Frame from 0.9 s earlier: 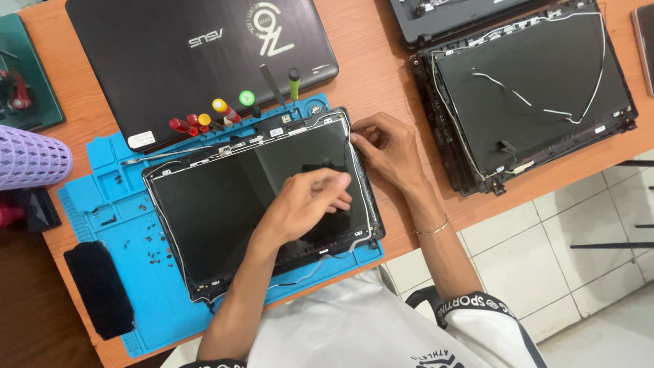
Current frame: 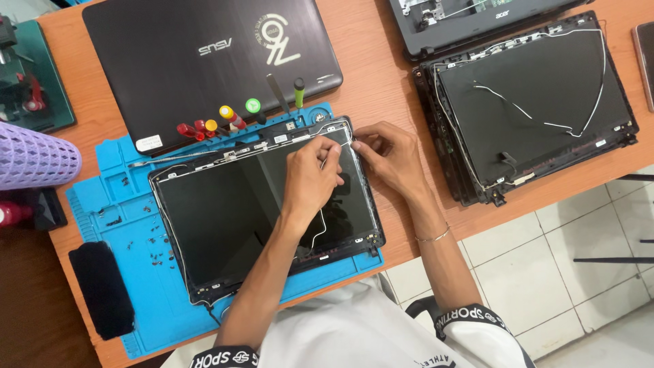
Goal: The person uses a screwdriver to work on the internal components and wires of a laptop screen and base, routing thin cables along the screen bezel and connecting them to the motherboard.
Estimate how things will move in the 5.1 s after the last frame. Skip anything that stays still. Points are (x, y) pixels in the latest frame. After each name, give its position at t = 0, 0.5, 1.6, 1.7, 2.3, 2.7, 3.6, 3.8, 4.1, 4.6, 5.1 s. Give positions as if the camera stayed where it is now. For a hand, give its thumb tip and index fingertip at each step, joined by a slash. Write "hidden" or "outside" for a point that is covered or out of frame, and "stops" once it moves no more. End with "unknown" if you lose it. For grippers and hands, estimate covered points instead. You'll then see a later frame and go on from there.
thin white antenna cable: (329, 189) (325, 201) (332, 189) (332, 190) (340, 190) (348, 189) (346, 175) (346, 173) (344, 174) (342, 174) (347, 191)
left hand: (339, 147)/(340, 150) (337, 148)/(339, 152) (339, 147)/(339, 148) (341, 147)/(339, 150) (345, 163)/(338, 168) (347, 164)/(338, 172) (286, 137)/(284, 147) (280, 135)/(279, 146) (277, 136)/(277, 143) (270, 143)/(275, 140) (248, 148)/(255, 143)
right hand: (354, 145)/(356, 131) (354, 147)/(355, 130) (357, 145)/(353, 125) (357, 143)/(353, 122) (356, 141)/(352, 130) (345, 128)/(351, 127) (337, 121)/(334, 118) (336, 120)/(332, 120) (334, 117)/(328, 118) (328, 121)/(330, 114) (306, 141)/(310, 136)

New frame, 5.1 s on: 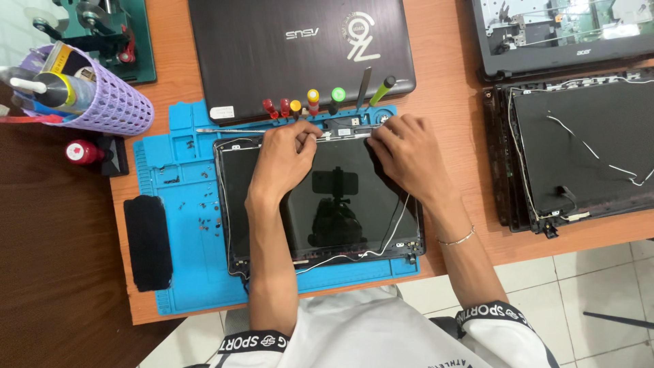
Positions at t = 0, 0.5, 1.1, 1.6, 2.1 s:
left hand: (313, 135)/(320, 131) (311, 138)/(318, 133) (293, 138)/(299, 134) (269, 137)/(275, 133) (291, 173)/(289, 168)
right hand: (371, 141)/(377, 137) (359, 137)/(362, 134) (352, 138)/(356, 133) (346, 142)/(351, 138) (362, 158)/(361, 144)

